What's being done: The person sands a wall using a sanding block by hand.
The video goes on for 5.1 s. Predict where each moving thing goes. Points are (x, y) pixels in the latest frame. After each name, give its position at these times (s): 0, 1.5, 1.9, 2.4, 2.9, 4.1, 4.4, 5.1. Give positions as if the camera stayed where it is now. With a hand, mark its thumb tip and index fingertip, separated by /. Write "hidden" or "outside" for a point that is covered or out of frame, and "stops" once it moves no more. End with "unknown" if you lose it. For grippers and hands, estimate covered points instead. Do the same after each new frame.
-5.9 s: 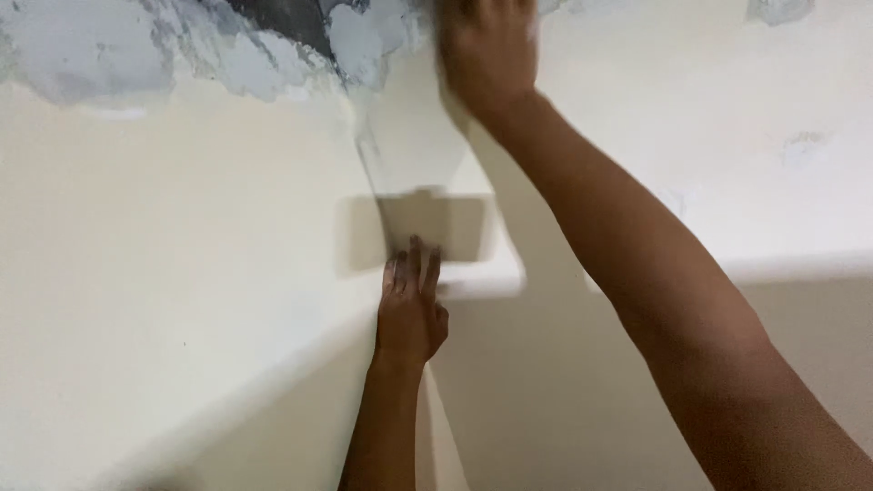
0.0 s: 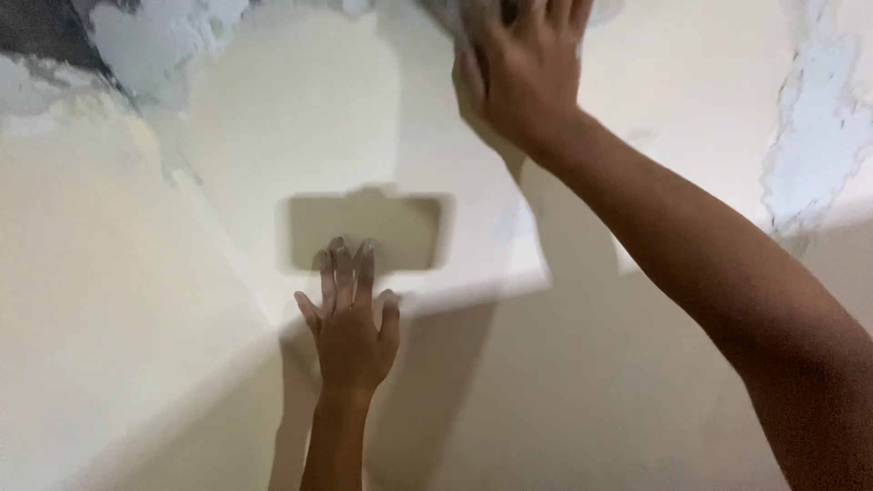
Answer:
paint-stained gray sanding tool with yellowish tip: hidden (169, 83) (143, 59) (127, 23) (127, 57) (308, 203) (312, 244) (62, 149)
left hand: (391, 300)/(365, 248) (366, 300)/(349, 255) (371, 304)/(347, 256) (408, 370)/(384, 317) (400, 386)/(382, 330) (386, 403)/(369, 343) (361, 434)/(347, 369) outside

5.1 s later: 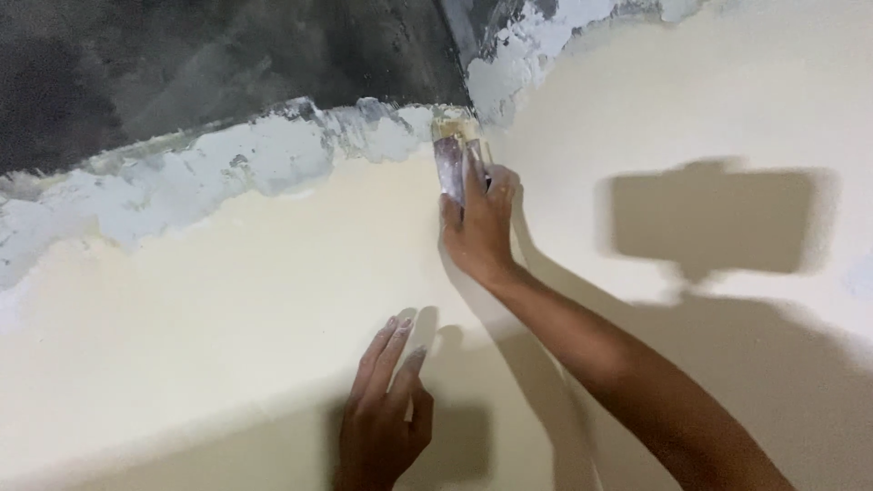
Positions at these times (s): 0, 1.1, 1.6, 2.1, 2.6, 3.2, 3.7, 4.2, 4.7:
paint-stained gray sanding tool with yellowish tip: (458, 155) (433, 219) (427, 166) (443, 151) (445, 147) (412, 212) (474, 148) (463, 172) (454, 131)
left hand: (410, 380)/(419, 348) (394, 368)/(400, 358) (411, 359)/(415, 348) (417, 360)/(421, 349) (415, 361)/(421, 351) (422, 362)/(428, 356) (400, 375)/(408, 371) stops
right hand: (446, 200)/(470, 147) (434, 264)/(440, 213) (422, 207)/(442, 157) (433, 187)/(451, 144) (436, 193)/(448, 152) (419, 252)/(417, 203) (455, 202)/(486, 153) (448, 214)/(479, 160) (440, 182)/(463, 130)

